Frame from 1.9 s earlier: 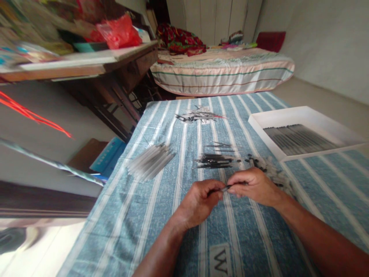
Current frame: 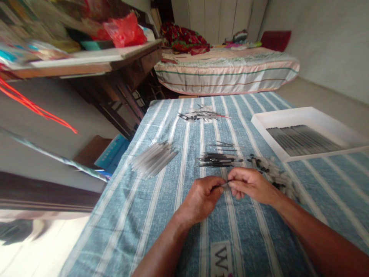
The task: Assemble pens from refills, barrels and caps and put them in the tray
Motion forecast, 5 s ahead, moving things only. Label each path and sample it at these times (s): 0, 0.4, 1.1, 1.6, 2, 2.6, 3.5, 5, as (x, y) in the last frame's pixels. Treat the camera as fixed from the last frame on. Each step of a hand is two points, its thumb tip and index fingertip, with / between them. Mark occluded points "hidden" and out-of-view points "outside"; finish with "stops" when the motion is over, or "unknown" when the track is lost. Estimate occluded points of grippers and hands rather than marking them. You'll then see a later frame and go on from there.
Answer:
translucent pen barrel: (217, 187) (217, 187) (216, 187) (216, 186) (215, 183) (211, 178) (207, 185) (206, 173)
translucent pen cap: hidden hidden hidden hidden hidden hidden (251, 155) (228, 180)
left hand: (224, 190)/(230, 191) (223, 189)/(230, 191) (222, 189)/(228, 191) (221, 190)/(225, 191) (220, 183)/(222, 190) (217, 179)/(212, 184) (210, 169)/(203, 171) (203, 166)/(198, 168)
right hand: (227, 183)/(232, 189) (227, 180)/(237, 191) (227, 179)/(234, 189) (226, 180)/(234, 190) (224, 176)/(234, 187) (245, 161)/(248, 167) (251, 160)/(254, 162) (226, 183)/(228, 182)

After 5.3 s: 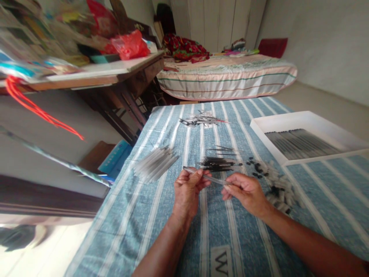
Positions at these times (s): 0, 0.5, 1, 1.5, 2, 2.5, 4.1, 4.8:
translucent pen barrel: (206, 178) (206, 177) (206, 177) (207, 177) (208, 178) (212, 178) (299, 137) hidden
left hand: (203, 170)/(198, 173) (204, 170)/(199, 174) (202, 169)/(199, 174) (207, 172)/(206, 175) (210, 174)/(209, 176) (214, 174)/(214, 180) (180, 166)/(180, 165) (173, 170)/(173, 171)
right hand: (225, 186)/(227, 186) (225, 187)/(227, 188) (222, 193)/(225, 192) (223, 191)/(226, 194) (223, 189)/(227, 191) (221, 188)/(224, 194) (292, 140)/(298, 145) (231, 173)/(232, 178)

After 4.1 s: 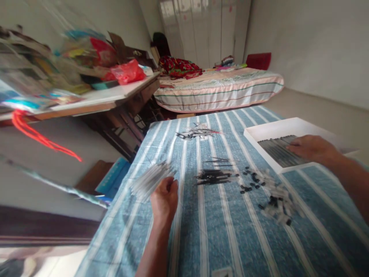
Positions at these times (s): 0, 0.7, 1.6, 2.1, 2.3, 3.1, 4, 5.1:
translucent pen barrel: hidden hidden (196, 192) (199, 193) (200, 193) (204, 192) (208, 194) (215, 203)
black pen refill: hidden hidden hidden (218, 184) (218, 184) (211, 188) hidden hidden
left hand: (178, 182)/(177, 181) (171, 187)/(172, 187) (200, 193)/(205, 190) (202, 195)/(207, 193) (203, 196)/(208, 195) (208, 194)/(210, 194) (214, 199)/(218, 191) (221, 209)/(227, 204)
right hand: (285, 148)/(292, 152) (229, 186)/(231, 191) (231, 185)/(229, 186) (231, 182)/(230, 184) (231, 183)/(229, 185) (219, 192)/(213, 191) (241, 181)/(241, 182) (228, 200)/(226, 205)

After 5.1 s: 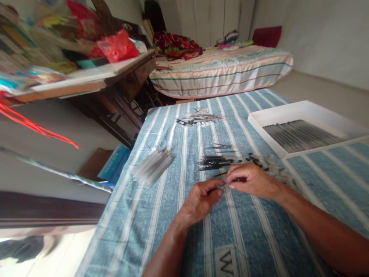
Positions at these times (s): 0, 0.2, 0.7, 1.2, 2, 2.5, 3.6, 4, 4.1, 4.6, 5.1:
translucent pen barrel: (217, 188) (218, 189) (217, 187) (217, 187) (219, 190) (220, 191) (217, 180) (216, 178) stops
left hand: (223, 193)/(229, 188) (224, 195)/(231, 193) (221, 193)/(226, 186) (222, 193)/(227, 189) (224, 195)/(230, 191) (225, 195)/(228, 199) (229, 187)/(223, 189) (227, 184)/(220, 180) (227, 184)/(220, 179) (221, 183)/(217, 181) (222, 184)/(218, 182)
right hand: (230, 185)/(228, 189) (231, 186)/(229, 191) (241, 176)/(241, 181) (250, 176)/(249, 182) (232, 187)/(230, 193) (230, 190)/(228, 194) (219, 182)/(227, 185) (218, 183)/(224, 183) (219, 184)/(221, 180) (217, 182)/(225, 182) (217, 184)/(224, 182)

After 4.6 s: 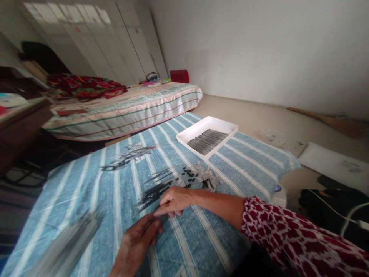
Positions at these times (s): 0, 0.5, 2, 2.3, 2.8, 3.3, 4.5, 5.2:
translucent pen barrel: (152, 219) (152, 220) (153, 227) (133, 231) (128, 240) (129, 235) (132, 234) (136, 228)
translucent pen cap: hidden hidden hidden hidden hidden hidden (184, 189) (166, 223)
left hand: (160, 220)/(161, 220) (161, 221)/(163, 220) (153, 236)/(156, 239) (139, 230)/(140, 240) (133, 226)/(132, 237) (132, 225)/(133, 236) (136, 224)/(137, 235) (125, 225)/(128, 229)
right hand: (154, 223)/(166, 216) (152, 225)/(165, 217) (158, 210)/(172, 212) (176, 176)/(179, 178) (181, 184)/(184, 186) (187, 184)/(190, 185) (188, 191)/(188, 193) (165, 226)/(170, 229)

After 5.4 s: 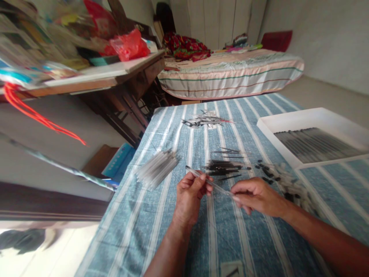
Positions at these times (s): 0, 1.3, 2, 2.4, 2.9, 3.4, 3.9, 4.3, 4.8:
translucent pen barrel: (210, 182) (211, 178) (305, 134) (306, 138) (304, 142) hidden hidden hidden hidden
translucent pen cap: (232, 195) (225, 186) hidden hidden hidden hidden hidden hidden hidden
translucent pen barrel: hidden hidden hidden hidden hidden (176, 170) (195, 175) (210, 183) (211, 186)
left hand: (207, 176)/(206, 178) (222, 179)/(220, 182) (169, 164)/(165, 164) (166, 169)/(165, 169) (168, 168)/(164, 167) (172, 175)/(173, 175) (200, 176)/(197, 178) (216, 181)/(212, 180) (217, 182)/(213, 181)
right hand: (232, 199)/(236, 205) (225, 190)/(227, 196) (313, 139)/(312, 144) (309, 143)/(308, 147) (309, 143)/(312, 149) (301, 145)/(308, 149) (249, 172)/(251, 179) (251, 173)/(248, 178) (254, 182)/(256, 186)

